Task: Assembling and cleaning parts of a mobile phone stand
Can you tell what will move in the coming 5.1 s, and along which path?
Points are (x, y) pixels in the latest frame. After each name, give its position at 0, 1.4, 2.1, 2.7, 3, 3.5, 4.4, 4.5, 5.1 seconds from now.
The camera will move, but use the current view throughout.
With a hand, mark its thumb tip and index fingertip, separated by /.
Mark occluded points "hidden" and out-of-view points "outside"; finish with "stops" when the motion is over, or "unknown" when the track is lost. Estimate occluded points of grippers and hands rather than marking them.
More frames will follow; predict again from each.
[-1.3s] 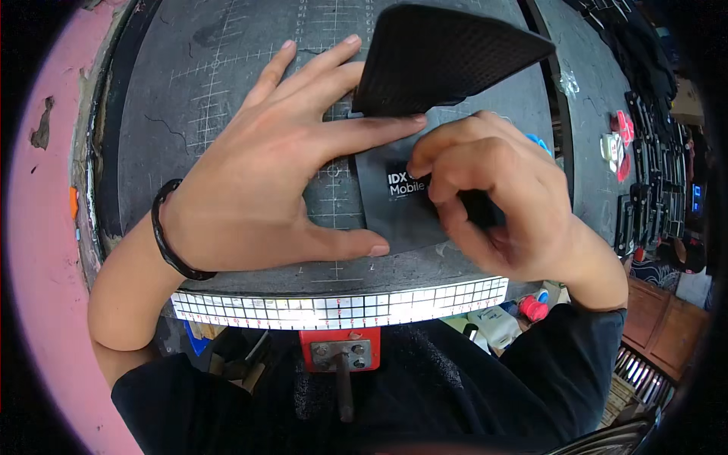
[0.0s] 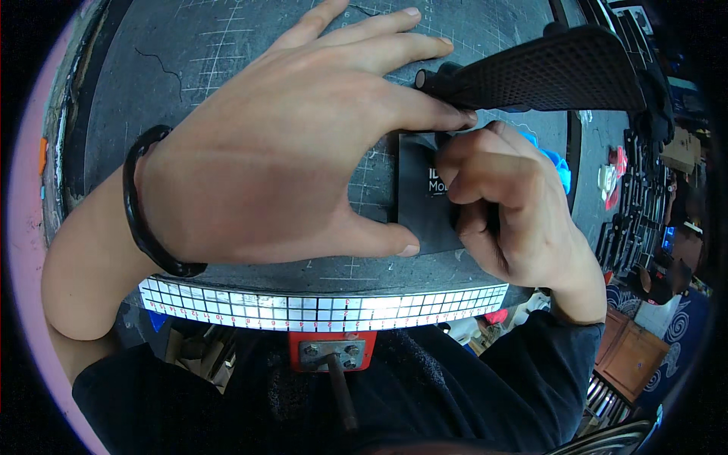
left hand: (368, 209)/(427, 113) (379, 234)/(443, 130) (406, 223)/(476, 127) (398, 223)/(468, 119) (388, 231)/(458, 129) (378, 231)/(457, 134) (391, 243)/(460, 133) (384, 240)/(453, 137) (375, 241)/(423, 136)
right hand: (477, 195)/(457, 190) (456, 183)/(454, 161) (459, 190)/(456, 166) (458, 198)/(456, 173) (462, 199)/(461, 167) (470, 212)/(466, 175) (481, 223)/(468, 186) (481, 224)/(470, 187) (462, 186)/(463, 169)

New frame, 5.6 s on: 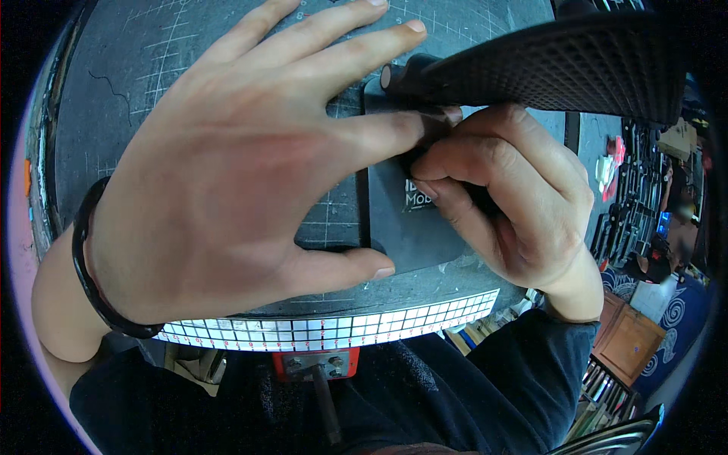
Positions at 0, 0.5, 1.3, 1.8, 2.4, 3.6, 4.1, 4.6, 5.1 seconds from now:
blue cloth: (523, 132) (523, 132) (523, 132) (523, 132) (523, 132) (435, 208) (432, 208) (435, 223) (439, 223)
left hand: (348, 239)/(396, 126) (354, 254)/(374, 127) (358, 250)/(448, 131) (358, 252)/(442, 134) (356, 251)/(437, 125) (361, 237)/(438, 119) (359, 236)/(454, 122) (375, 229)/(466, 124) (371, 226)/(463, 122)
right hand: (434, 181)/(441, 162) (431, 181)/(433, 164) (443, 221)/(428, 190) (441, 227)/(437, 211) (445, 197)/(444, 186) (458, 232)/(446, 199) (455, 236)/(442, 190) (453, 224)/(437, 191) (461, 216)/(436, 188)

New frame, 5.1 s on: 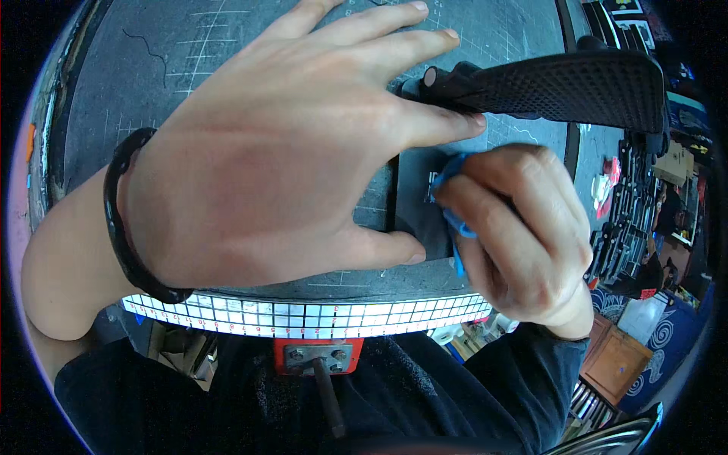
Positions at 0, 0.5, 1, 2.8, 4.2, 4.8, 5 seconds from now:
blue cloth: (454, 218) (461, 215) (476, 206) (486, 202) (461, 219) (456, 215) (452, 211)
left hand: (385, 219)/(481, 126) (386, 216)/(480, 126) (392, 218)/(487, 129) (395, 217)/(487, 132) (372, 201)/(460, 111) (384, 226)/(472, 125) (392, 226)/(483, 129)
right hand: (472, 214)/(455, 183) (468, 217)/(462, 192) (482, 203)/(471, 174) (492, 195)/(480, 170) (467, 217)/(458, 187) stops

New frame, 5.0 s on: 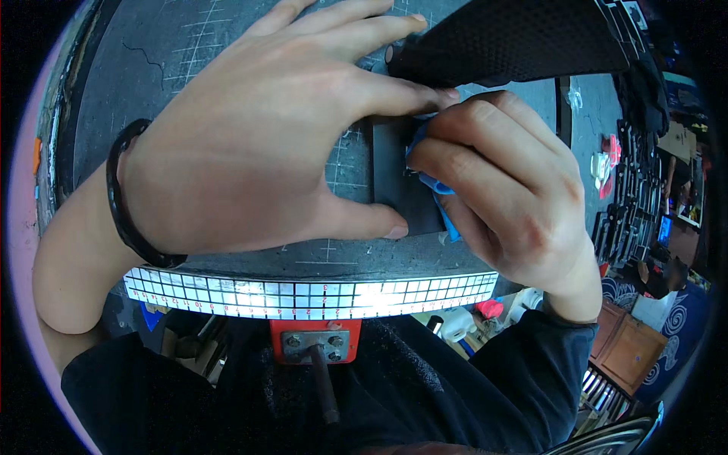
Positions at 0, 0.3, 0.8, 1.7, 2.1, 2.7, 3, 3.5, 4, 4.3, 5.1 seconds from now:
black phone stand: (428, 71) (426, 71) (425, 70) (412, 67) (417, 68) (422, 82) (437, 84) (426, 87) (434, 86) stops
blue cloth: (437, 187) (454, 197) (502, 196) (523, 193) (533, 192) stops
left hand: (382, 207)/(460, 104) (374, 207)/(451, 101) (358, 206)/(424, 99) (351, 208)/(438, 93) (355, 208)/(447, 96) (343, 214)/(438, 109) (386, 261)/(509, 129) (362, 226)/(470, 131) (360, 218)/(461, 118) (361, 218)/(462, 118) (336, 215)/(432, 116)
right hand: (453, 190)/(436, 159) (463, 192)/(450, 163) (502, 193)/(495, 167) (458, 185)/(462, 163) (461, 184)/(468, 154) (456, 189)/(464, 168) (447, 198)/(457, 170) (456, 188)/(466, 168) (454, 190)/(467, 159) (455, 189)/(468, 161) (439, 204)/(445, 176)

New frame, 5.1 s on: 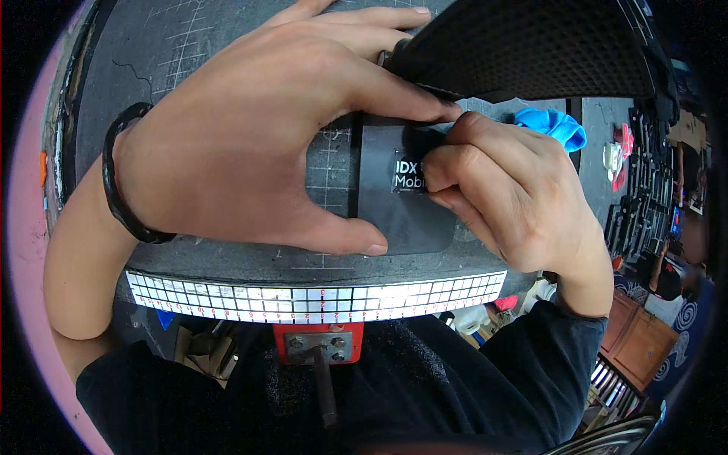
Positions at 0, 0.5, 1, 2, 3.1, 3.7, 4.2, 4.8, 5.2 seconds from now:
right hand: (440, 203)/(444, 175) (446, 200)/(449, 174) (441, 203)/(445, 175) (436, 174)/(440, 160) (435, 161)/(438, 149) (437, 160)/(440, 148) (439, 160)/(438, 147) (432, 181)/(433, 165) (431, 169)/(436, 160)

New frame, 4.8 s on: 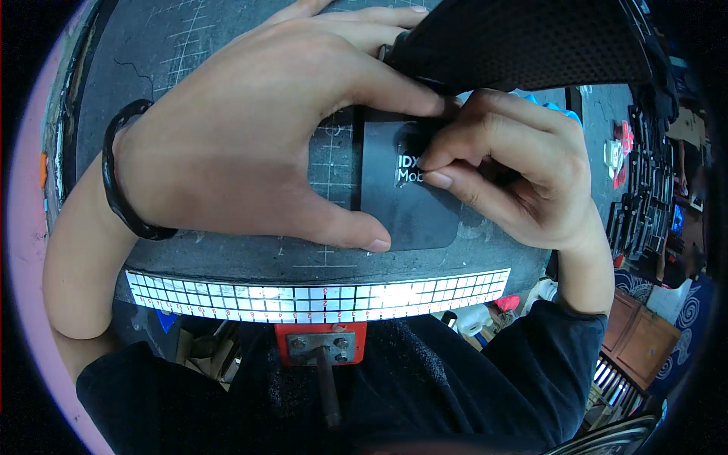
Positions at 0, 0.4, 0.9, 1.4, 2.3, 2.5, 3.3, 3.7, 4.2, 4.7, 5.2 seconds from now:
black phone stand: (430, 71) (429, 69) (428, 69) (428, 68) (427, 70) (428, 71) (424, 71) (422, 73) (417, 82) stops
clear sticker transfer film: (411, 168) (411, 167) (410, 165) (410, 165) (411, 160) (412, 160) (411, 151) (413, 147) (441, 135) (607, 87) (584, 85)
left hand: (346, 212)/(428, 103) (334, 220)/(420, 112) (326, 216)/(413, 110) (335, 221)/(427, 113) (339, 224)/(409, 115) (342, 223)/(409, 110) (339, 225)/(419, 117) (372, 241)/(448, 108) (349, 227)/(411, 110) (364, 242)/(427, 110) (366, 239)/(423, 109)
right hand: (433, 178)/(434, 162) (432, 166)/(436, 156) (430, 163)/(436, 152) (428, 163)/(435, 151) (428, 157)/(435, 145) (430, 157)/(436, 144) (434, 149)/(441, 133) (438, 147)/(444, 136) (452, 152)/(460, 150) (619, 86)/(622, 88) (589, 106)/(588, 96)

